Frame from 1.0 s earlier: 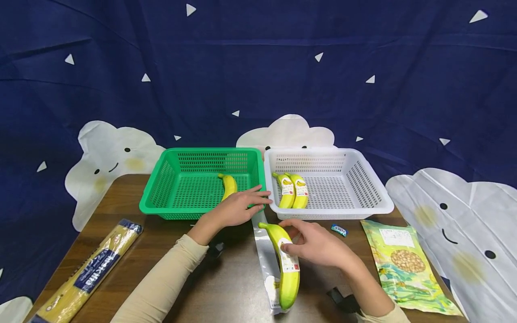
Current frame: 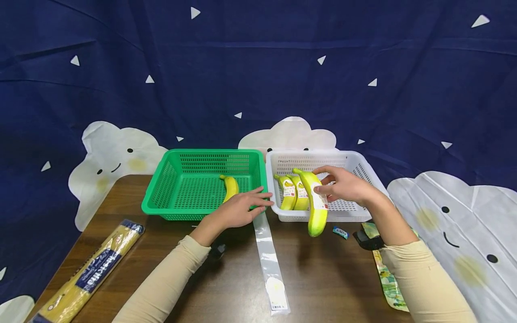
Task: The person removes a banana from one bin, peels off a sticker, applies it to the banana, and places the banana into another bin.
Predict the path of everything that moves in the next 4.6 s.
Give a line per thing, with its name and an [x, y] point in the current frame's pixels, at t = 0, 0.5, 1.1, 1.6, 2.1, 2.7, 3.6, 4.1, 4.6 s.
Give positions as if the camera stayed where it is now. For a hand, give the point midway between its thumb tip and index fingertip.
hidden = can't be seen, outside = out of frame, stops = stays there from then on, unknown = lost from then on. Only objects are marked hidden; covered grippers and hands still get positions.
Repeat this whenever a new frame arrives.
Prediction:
yellow-green banana with label: [317, 200] [318, 185] [319, 180] [322, 178] [324, 181] [322, 184] [317, 189] [315, 192] [314, 193]
right hand: [320, 182] [321, 170] [323, 166] [326, 166] [328, 168] [325, 171] [320, 176] [320, 181] [321, 185]

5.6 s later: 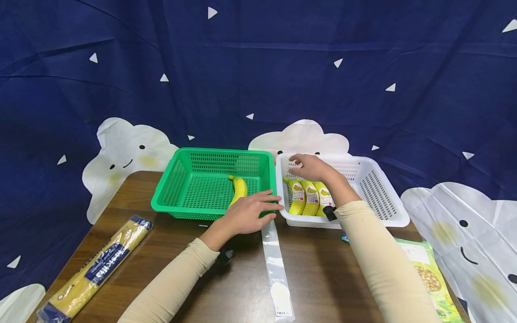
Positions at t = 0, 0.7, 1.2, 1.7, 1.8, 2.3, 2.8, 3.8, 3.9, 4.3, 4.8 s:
left hand: [289, 210] [281, 199] [273, 182] [264, 173] [262, 175] [251, 188] [251, 181] [257, 188] [256, 188] [255, 183] [254, 167]
right hand: [298, 165] [279, 180] stops

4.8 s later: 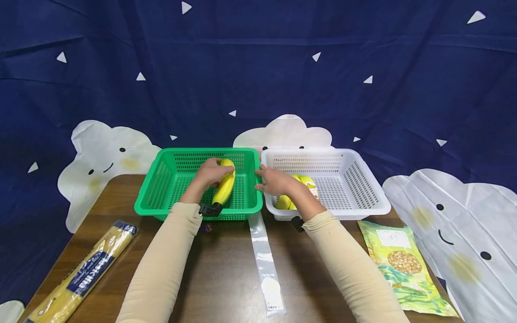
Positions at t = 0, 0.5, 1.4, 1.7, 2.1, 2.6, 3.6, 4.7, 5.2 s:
yellow banana: [227, 181] [227, 179] [229, 214] [233, 232] [236, 250] [242, 264] stops
left hand: [239, 165] [239, 159] [242, 190] [247, 207] [251, 224] [256, 239] stops

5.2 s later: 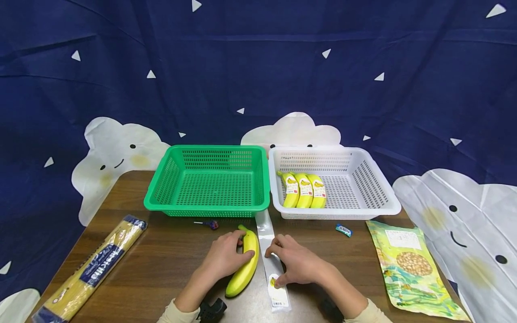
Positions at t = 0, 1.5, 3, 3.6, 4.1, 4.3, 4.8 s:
white banana sticker: [278, 293] [268, 270] [248, 255] stops
long translucent sticker backing strip: [271, 259] [265, 247] [274, 257] stops
left hand: [260, 238] [277, 252] [257, 240] [254, 244] [254, 246] [254, 247] [254, 250]
right hand: [281, 267] [279, 254] [267, 246] [267, 251] stops

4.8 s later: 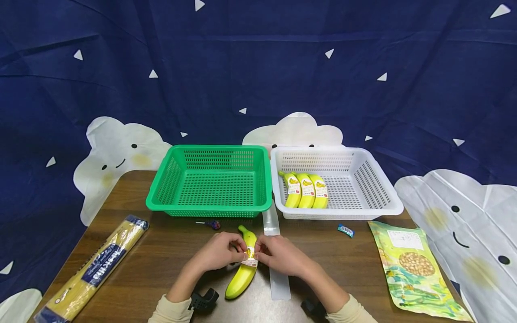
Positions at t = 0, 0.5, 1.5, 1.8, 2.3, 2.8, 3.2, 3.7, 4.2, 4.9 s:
right hand: [266, 251] [265, 259] [268, 262] [268, 261] [267, 261] [267, 265] [268, 265] [267, 252] stops

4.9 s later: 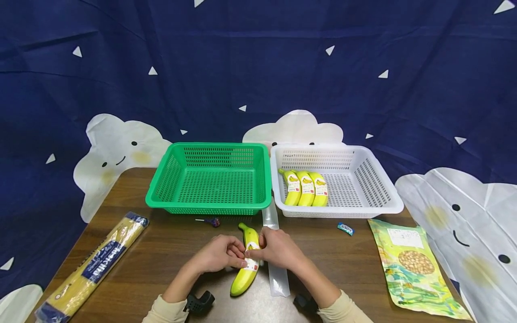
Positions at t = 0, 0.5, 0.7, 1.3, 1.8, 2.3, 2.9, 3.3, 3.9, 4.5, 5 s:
yellow banana: [250, 261] [251, 261] [252, 262] [252, 261] [262, 265] [281, 263] [311, 226] [330, 186] [336, 170] [338, 179] [338, 186]
white banana sticker: [252, 257] [252, 259] [252, 259] [253, 259] [263, 261] [283, 258] [315, 225] [333, 185] [339, 170] [340, 177] [340, 183]
left hand: [256, 254] [270, 210] [276, 201] [284, 199] stops
right hand: [264, 246] [260, 235] [260, 238] [258, 238] [266, 240] [281, 237] [312, 205] [334, 171] [341, 159] [342, 168] [343, 173]

